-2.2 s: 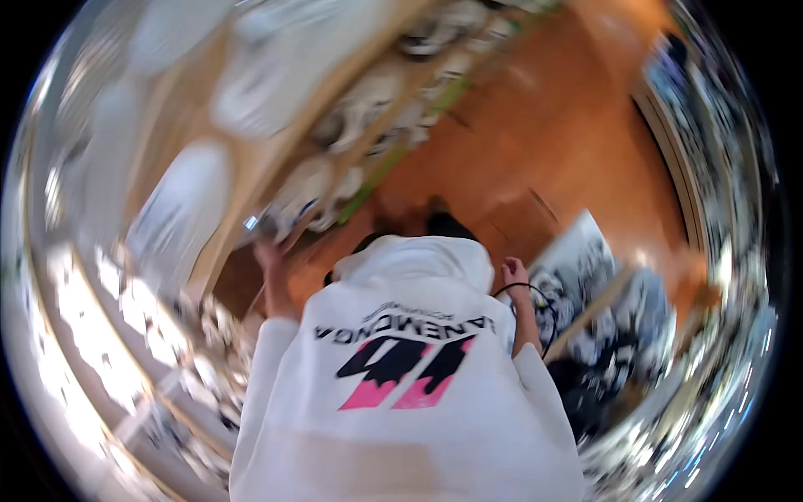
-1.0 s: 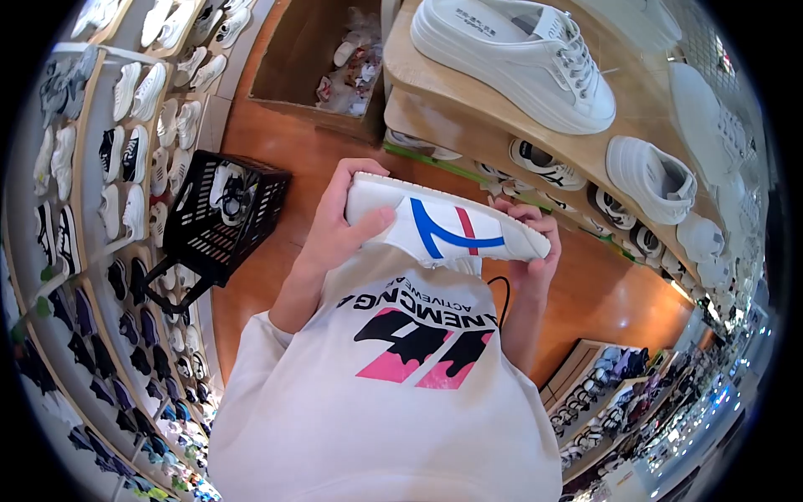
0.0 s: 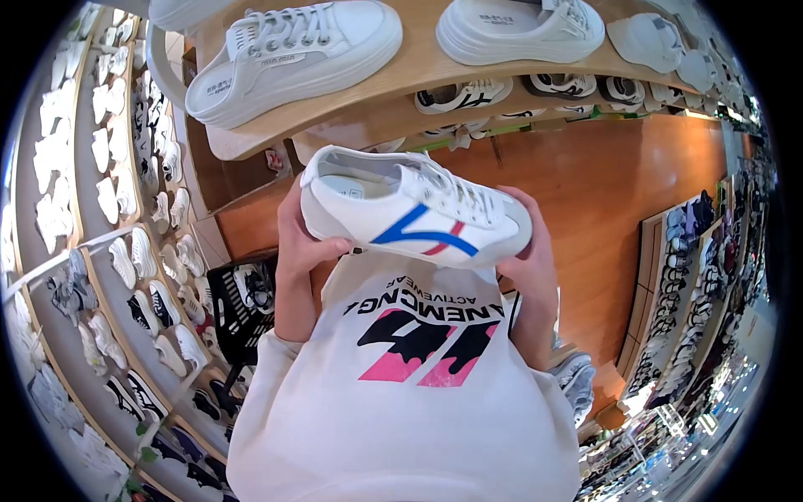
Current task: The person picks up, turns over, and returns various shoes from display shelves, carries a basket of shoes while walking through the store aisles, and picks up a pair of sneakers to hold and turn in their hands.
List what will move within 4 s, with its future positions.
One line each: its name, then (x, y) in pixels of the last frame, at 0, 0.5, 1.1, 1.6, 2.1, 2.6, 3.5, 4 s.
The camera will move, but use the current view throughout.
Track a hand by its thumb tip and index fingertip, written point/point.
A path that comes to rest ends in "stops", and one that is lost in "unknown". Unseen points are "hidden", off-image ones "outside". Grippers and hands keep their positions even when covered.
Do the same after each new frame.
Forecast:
white sneaker with blue and red stripes: (417, 211) (394, 213) (371, 219) (362, 218) (341, 192) (352, 158) (348, 144) (348, 144)
left hand: (349, 243)/(330, 165) (346, 222)/(321, 181) (325, 229)/(311, 199) (317, 224)/(312, 195) (301, 194)/(294, 175) (319, 172)/(311, 145) (318, 194)/(308, 182) (379, 332)/(376, 330)
right hand: (497, 253)/(501, 189) (450, 244)/(454, 205) (423, 253)/(435, 192) (419, 267)/(424, 195) (386, 216)/(403, 208) (396, 166)/(399, 152) (409, 163)/(410, 144) (391, 221)/(387, 215)

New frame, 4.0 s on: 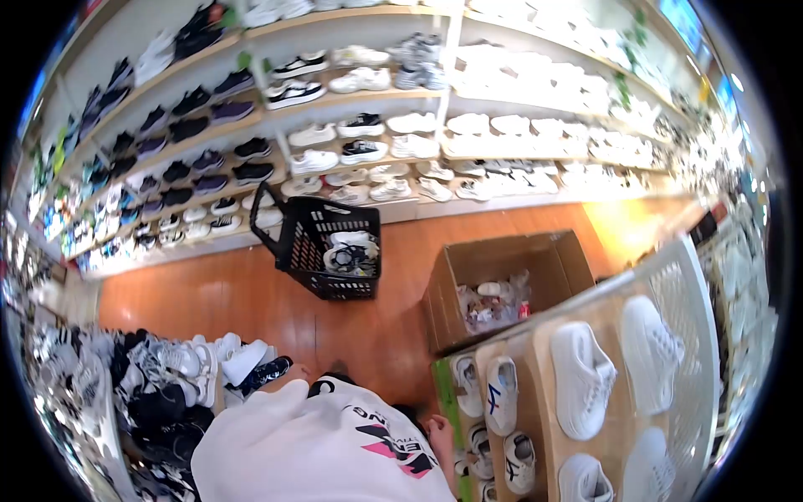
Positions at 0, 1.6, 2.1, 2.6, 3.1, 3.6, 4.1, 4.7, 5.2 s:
black shopping basket of shoes: (331, 248) (318, 223) (300, 231) (255, 205) stops
left hand: (307, 377)/(309, 374) (215, 299)/(219, 303) (193, 274)/(195, 276) (159, 216)/(160, 216) (133, 163)/(131, 160) (140, 159)/(141, 151) (135, 159)/(137, 148) (131, 159)/(139, 155) (134, 160)/(141, 157)
right hand: (429, 421)/(431, 416) (255, 211)/(264, 206) (253, 207)/(257, 209) (207, 176)/(213, 165) (155, 152)/(157, 140) (161, 154)/(169, 138) (153, 152)/(161, 139) (159, 142)/(168, 144) (156, 144)/(167, 143)

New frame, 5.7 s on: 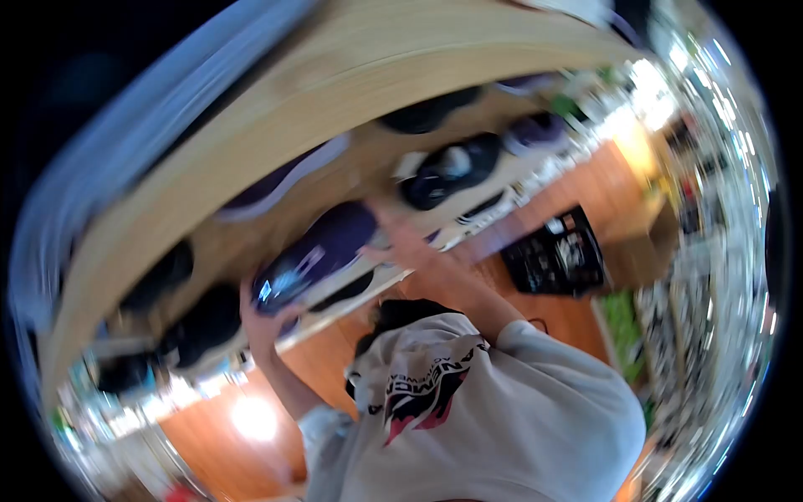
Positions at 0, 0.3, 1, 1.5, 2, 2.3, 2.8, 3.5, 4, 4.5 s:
black shopping basket of shoes: (555, 255) (555, 255) (593, 246) (568, 276) (536, 325) (532, 337) (500, 363) (386, 433) (298, 454) (236, 479)
left hand: (299, 305)/(257, 268) (291, 287)/(240, 278) (346, 307)/(320, 325) (500, 310)/(498, 295) (506, 355)/(517, 337) (512, 354)/(512, 352) (505, 370)/(503, 366) (399, 440)/(400, 440) (308, 468)/(308, 467) (251, 490)/(251, 489)
right hand: (363, 250)/(371, 199) (436, 281)/(432, 259) (588, 261)/(594, 266) (556, 291)/(563, 298) (519, 349)/(527, 350) (506, 361)/(515, 368) (488, 377)/(496, 385) (403, 433)/(407, 440) (317, 466)/(322, 469) (259, 483)/(265, 484)

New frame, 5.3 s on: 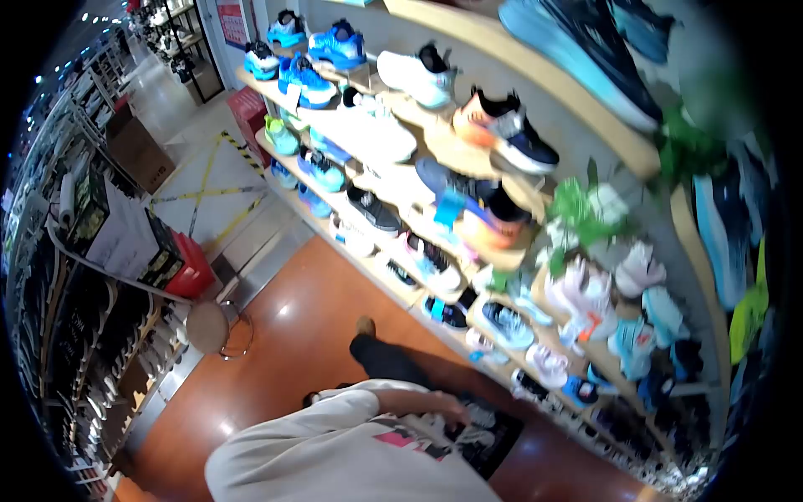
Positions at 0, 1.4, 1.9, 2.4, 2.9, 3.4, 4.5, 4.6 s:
black shopping basket of shoes: (479, 434) (392, 321) stops
left hand: (452, 432)/(462, 428) (339, 110)/(332, 71) (344, 123)/(355, 102) (347, 116)/(352, 85) (345, 109)/(350, 91) (347, 108)/(350, 92) (335, 96)/(348, 94) (338, 98)/(350, 97)
right hand: (449, 396)/(454, 398) (355, 168)/(368, 159) (386, 117)/(400, 108) (408, 130)/(420, 133) (405, 141)/(416, 135) (401, 145)/(414, 133) (388, 128)/(414, 135) (394, 132)/(416, 140)

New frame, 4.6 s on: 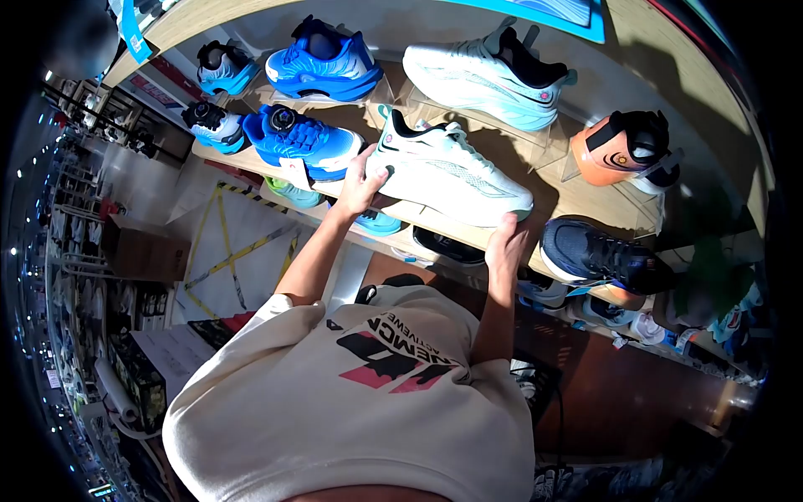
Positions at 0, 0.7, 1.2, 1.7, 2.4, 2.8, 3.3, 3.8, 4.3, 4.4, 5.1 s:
black shopping basket of shoes: (532, 387) (532, 387) (532, 387) (532, 387) (532, 387) (532, 387) (532, 387) (532, 387) (532, 387) (532, 387) (466, 435)
left hand: (387, 174)/(392, 148) (388, 184)/(391, 151) (395, 183)/(387, 144) (395, 189)/(391, 147) (396, 181)/(390, 145) (405, 187)/(396, 147) (406, 195)/(386, 133) (416, 199)/(367, 152) (440, 353)/(453, 352) (446, 383)/(458, 381) (455, 423)/(451, 414)
right hand: (506, 211)/(522, 193) (523, 216)/(521, 197) (497, 209)/(534, 183) (497, 214)/(541, 186) (495, 209)/(542, 183) (500, 208)/(545, 181) (494, 205)/(546, 185) (495, 247)/(515, 231) (485, 445)/(482, 443) (448, 496)/(448, 493) unknown

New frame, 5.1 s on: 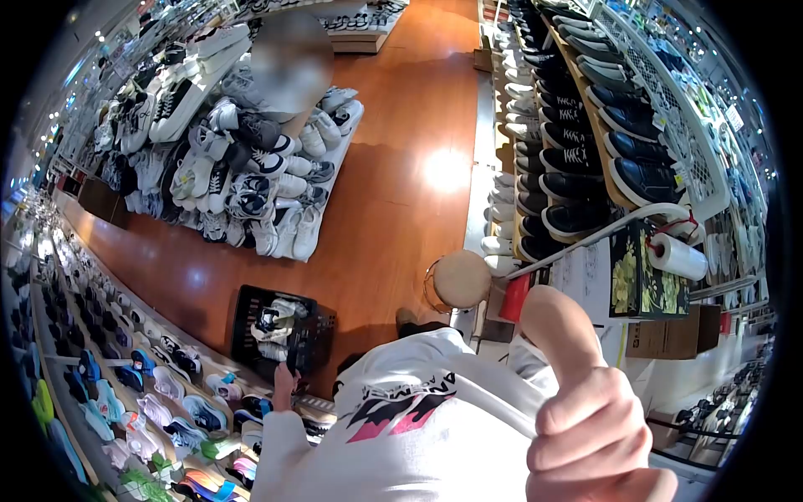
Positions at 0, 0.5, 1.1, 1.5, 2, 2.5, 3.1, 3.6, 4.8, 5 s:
black shopping basket of shoes: (282, 330) (307, 340) (355, 340) (376, 321) (398, 257) (401, 189) (418, 121) (445, 83) (450, 21) (454, 16)
left hand: (289, 367)/(295, 375) (340, 393)/(336, 389) (367, 414)/(362, 420) (373, 386)/(365, 392) (381, 310)/(374, 320) (385, 231)/(376, 238) (408, 145)/(400, 153) (432, 95)/(427, 104) (445, 26)/(441, 31) (445, 19)/(442, 23)

